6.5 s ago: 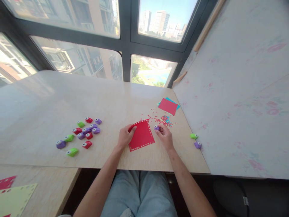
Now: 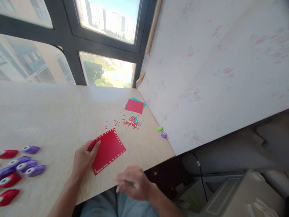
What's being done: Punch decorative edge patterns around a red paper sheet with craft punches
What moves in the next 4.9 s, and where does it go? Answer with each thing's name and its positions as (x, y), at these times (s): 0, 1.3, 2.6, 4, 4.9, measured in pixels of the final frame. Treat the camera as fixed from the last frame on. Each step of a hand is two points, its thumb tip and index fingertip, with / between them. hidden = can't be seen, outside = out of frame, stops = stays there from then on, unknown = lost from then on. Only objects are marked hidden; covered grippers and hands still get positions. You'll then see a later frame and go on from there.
green craft punch: (160, 128) (155, 128) (130, 142) (119, 143) (118, 144)
right hand: (126, 170)/(121, 169) (153, 133)/(156, 126) (132, 142)/(129, 139) (126, 141)/(120, 138) (126, 141)/(119, 139)

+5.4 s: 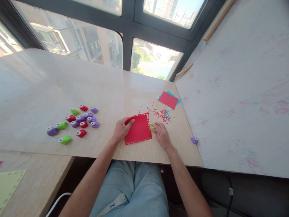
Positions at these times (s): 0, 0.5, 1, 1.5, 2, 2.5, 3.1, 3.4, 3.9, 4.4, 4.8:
green craft punch: (152, 128) (152, 129) (151, 130) (149, 134) stops
right hand: (155, 129)/(150, 125) (154, 130)/(149, 126) (154, 131)/(148, 127) (151, 136)/(149, 130) (152, 136)/(150, 133) (150, 137)/(149, 133) (150, 136)/(150, 133) (152, 135)/(152, 131) (151, 131)/(155, 137) (148, 134)/(155, 137) (148, 134)/(156, 137)

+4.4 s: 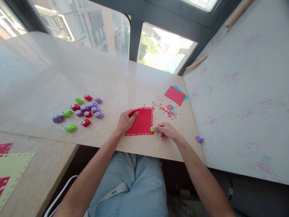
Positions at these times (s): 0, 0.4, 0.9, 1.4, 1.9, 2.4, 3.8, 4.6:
red paper sheet with punched edges: (141, 122) (140, 122) (141, 122) (140, 122) (140, 122) (141, 122) (139, 120) (133, 108)
green craft punch: (153, 129) (152, 129) (153, 129) (155, 128) (156, 126) (172, 122) (168, 120) (165, 121)
left hand: (137, 112)/(138, 113) (137, 112)/(138, 114) (137, 112)/(138, 114) (136, 112)/(137, 114) (136, 112)/(136, 115) (136, 112)/(136, 115) (125, 108)/(134, 109) (120, 106)/(121, 108)
right hand: (152, 128)/(158, 132) (152, 129)/(159, 132) (152, 129)/(159, 132) (155, 126)/(160, 129) (153, 126)/(155, 122) (172, 121)/(171, 119) (164, 121)/(168, 117) (161, 122)/(164, 119)

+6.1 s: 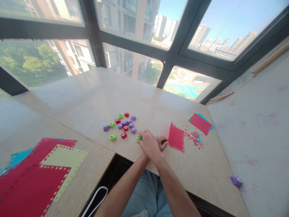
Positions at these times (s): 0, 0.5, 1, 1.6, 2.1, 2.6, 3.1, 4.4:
red paper sheet with punched edges: hidden (176, 137) (174, 131) (177, 134) (177, 140) (172, 134) (174, 133) (179, 145)
green craft punch: (140, 138) (131, 136) (131, 133) stops
right hand: (138, 140)/(137, 136) (134, 139)/(130, 134) (160, 144)/(159, 144) (174, 142)/(171, 146) (170, 144)/(169, 150) (170, 144)/(169, 147) (185, 144)/(183, 147) (191, 148)/(188, 149)

